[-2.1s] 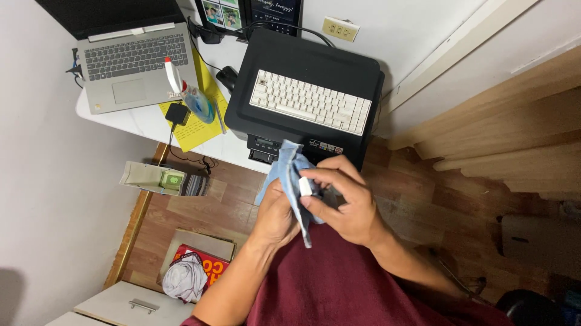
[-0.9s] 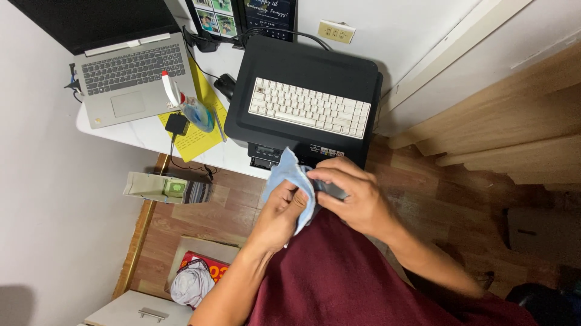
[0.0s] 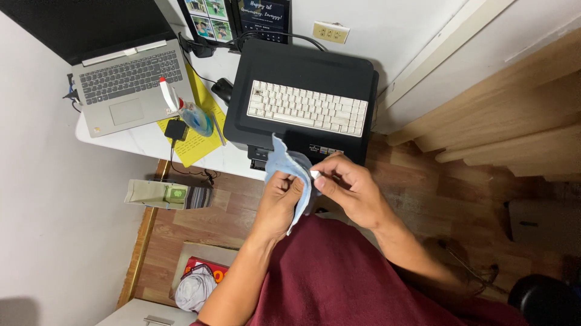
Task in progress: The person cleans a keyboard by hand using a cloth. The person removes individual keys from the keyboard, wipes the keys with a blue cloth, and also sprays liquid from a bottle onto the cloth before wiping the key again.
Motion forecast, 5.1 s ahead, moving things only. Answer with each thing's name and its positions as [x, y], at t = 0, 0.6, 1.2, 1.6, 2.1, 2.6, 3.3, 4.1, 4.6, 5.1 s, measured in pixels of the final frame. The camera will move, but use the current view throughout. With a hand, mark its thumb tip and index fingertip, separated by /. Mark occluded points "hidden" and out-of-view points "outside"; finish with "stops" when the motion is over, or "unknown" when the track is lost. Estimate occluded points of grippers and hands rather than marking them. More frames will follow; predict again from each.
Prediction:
light blue cloth: [290, 168] [308, 181] [320, 186] [308, 180] [309, 209] [288, 189] [316, 195] [328, 190] [319, 186] [278, 165]
white keycap: [315, 174] [330, 185] [332, 189] [331, 197] [330, 206] [323, 197] [340, 200] hidden hidden [286, 156]
left hand: [302, 178]/[308, 173] [314, 182]/[324, 183] [324, 176]/[336, 178] [336, 204]/[334, 198] [317, 214]/[324, 207] [309, 200]/[315, 203] [320, 195]/[327, 197] [331, 187]/[340, 188] [312, 180]/[330, 186] [271, 160]/[285, 156]
right hand: [317, 182]/[311, 174] [330, 188]/[330, 173] [335, 194]/[335, 178] [347, 208]/[347, 193] [334, 212]/[331, 190] [330, 217]/[327, 199] [339, 205]/[337, 190] [348, 197]/[348, 182] [331, 202]/[335, 181] [289, 167]/[294, 160]

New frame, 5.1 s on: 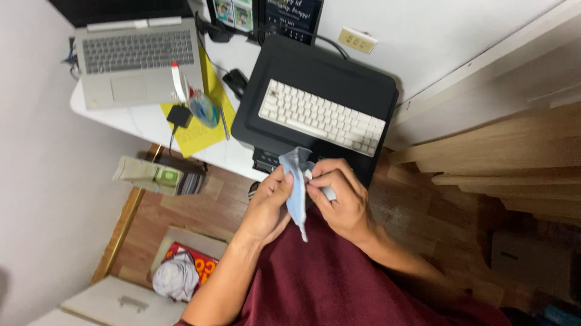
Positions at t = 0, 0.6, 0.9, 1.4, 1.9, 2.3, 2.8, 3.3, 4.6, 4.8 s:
light blue cloth: [296, 181] [247, 142] [237, 141] [236, 142] [238, 143] [237, 144] [235, 144] [233, 141] [260, 130] [263, 138]
white keycap: [308, 175] [275, 100] [270, 83] hidden hidden hidden hidden hidden hidden hidden
left hand: [289, 175]/[304, 172] [243, 132]/[251, 136] [231, 134]/[240, 136] [230, 135]/[239, 138] [232, 134]/[240, 136] [231, 136]/[239, 138] [228, 135]/[236, 135] [227, 134]/[236, 137] [262, 128]/[274, 130] [257, 117]/[272, 125]
right hand: [308, 186]/[316, 181] [276, 107]/[279, 97] [272, 88]/[273, 82] [270, 91]/[269, 88] [271, 98]/[272, 92] [272, 96]/[271, 96] [275, 103]/[266, 101] [276, 102]/[262, 97] [267, 143]/[264, 125] [269, 135]/[265, 117]

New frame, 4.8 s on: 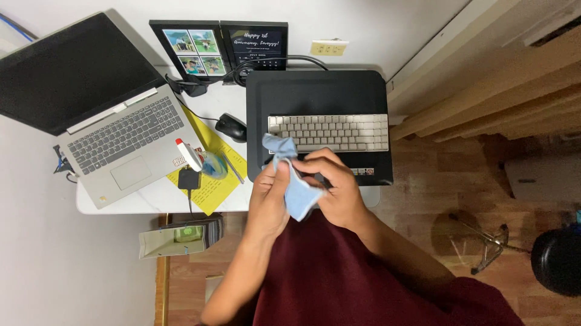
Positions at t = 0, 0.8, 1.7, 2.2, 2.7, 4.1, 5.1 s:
light blue cloth: [296, 183] [324, 182] [372, 189] [348, 183] [328, 195] [362, 190] [372, 188]
white keycap: hidden [346, 189] [399, 185] [369, 183] [346, 182] hidden hidden
left hand: [283, 166]/[298, 166] [315, 182]/[332, 183] [391, 197]/[384, 195] [334, 193]/[343, 180] [338, 201]/[343, 191] [369, 179]/[363, 192] [356, 190]/[361, 190]
right hand: [302, 180]/[294, 166] [350, 195]/[346, 192] [411, 185]/[400, 190] [379, 217]/[377, 213] [353, 179]/[345, 186] [376, 190]/[360, 191] [378, 177]/[364, 179]

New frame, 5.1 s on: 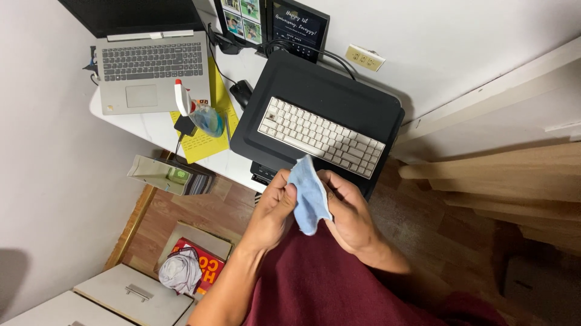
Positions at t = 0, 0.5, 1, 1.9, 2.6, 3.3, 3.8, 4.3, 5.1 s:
light blue cloth: [309, 195] [297, 172] [302, 176] [303, 176] [307, 191] [279, 166] [230, 162] [224, 163] [222, 157]
white keycap: hidden hidden hidden hidden hidden [299, 173] [313, 127] hidden hidden
left hand: [289, 188]/[298, 193] [281, 173]/[292, 174] [287, 168]/[305, 174] [287, 166]/[308, 166] [297, 181]/[310, 193] [287, 166]/[296, 164] [194, 153]/[212, 143] [199, 148]/[212, 141] [203, 139]/[214, 134]
right hand: [320, 188]/[307, 184] [327, 175]/[335, 159] [321, 166]/[317, 173] [319, 184]/[324, 184] [313, 201]/[315, 182] [296, 184]/[293, 163] [311, 135]/[315, 122] [270, 113]/[272, 107] [269, 116]/[270, 115]

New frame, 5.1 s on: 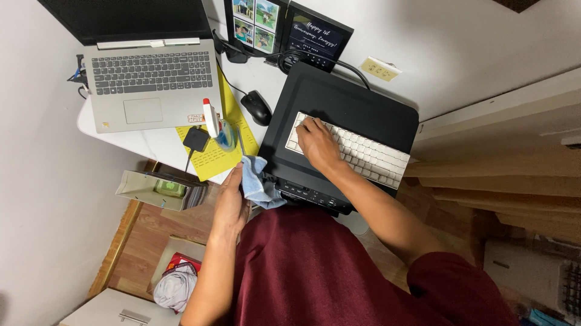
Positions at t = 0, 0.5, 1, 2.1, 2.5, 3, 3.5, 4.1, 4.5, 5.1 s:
light blue cloth: [259, 183] [257, 184] [262, 179] [266, 176] [272, 168] [295, 177] [303, 187] [308, 201] [255, 269] [234, 251]
white keycap: hidden hidden hidden [312, 139] [318, 190] [347, 170] [352, 163] [361, 169] hidden hidden
left hand: [238, 166]/[246, 158] [236, 167]/[245, 159] [245, 163]/[255, 157] [248, 164]/[260, 166] [275, 148]/[297, 147] [231, 143]/[270, 159] [280, 160]/[308, 162] [279, 219]/[289, 199] [215, 296]/[233, 253] [206, 250]/[226, 230]
right hand: [300, 135]/[300, 133] [309, 146]/[301, 134] [313, 136]/[312, 128] [311, 148]/[317, 137] [318, 197]/[324, 185] [359, 173]/[346, 169] [356, 162]/[352, 158] [364, 173]/[365, 167] [337, 150]/[343, 144] [302, 143]/[308, 128]

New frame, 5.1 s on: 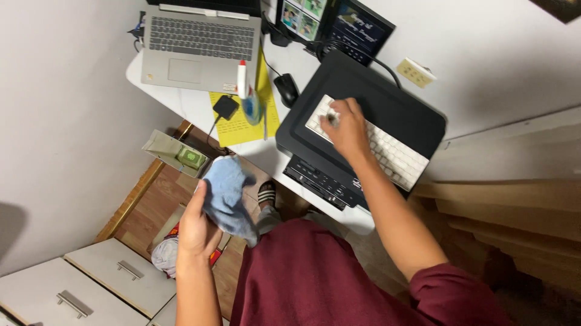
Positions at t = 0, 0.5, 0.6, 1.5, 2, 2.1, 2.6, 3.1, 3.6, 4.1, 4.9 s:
light blue cloth: [227, 195] [160, 162] [146, 162] [110, 148] [229, 208] [232, 210] [191, 185] [200, 187] [193, 184] [226, 204] [201, 164]
spray bottle with red nozzle: [249, 98] [243, 93] [244, 97] [271, 218] [301, 249] [299, 253] [300, 254] [306, 240] [284, 226] [266, 189] [281, 195]
left hand: [201, 182]/[225, 174] [117, 160]/[149, 137] [94, 152]/[126, 125] [23, 132]/[66, 93] [178, 190]/[201, 160] [175, 191]/[196, 159] [156, 179]/[172, 146] [140, 169]/[162, 139] [168, 166]/[195, 164] [192, 173]/[222, 164] [173, 165]/[201, 138]
right hand: [321, 119]/[331, 107] [226, 92]/[237, 66] [223, 89]/[233, 66] [226, 222]/[211, 201] [268, 262]/[262, 241] [266, 267]/[262, 251] [263, 267]/[260, 251] [273, 240]/[268, 226] [255, 227]/[245, 202] [237, 177]/[222, 163] [243, 203]/[239, 189]

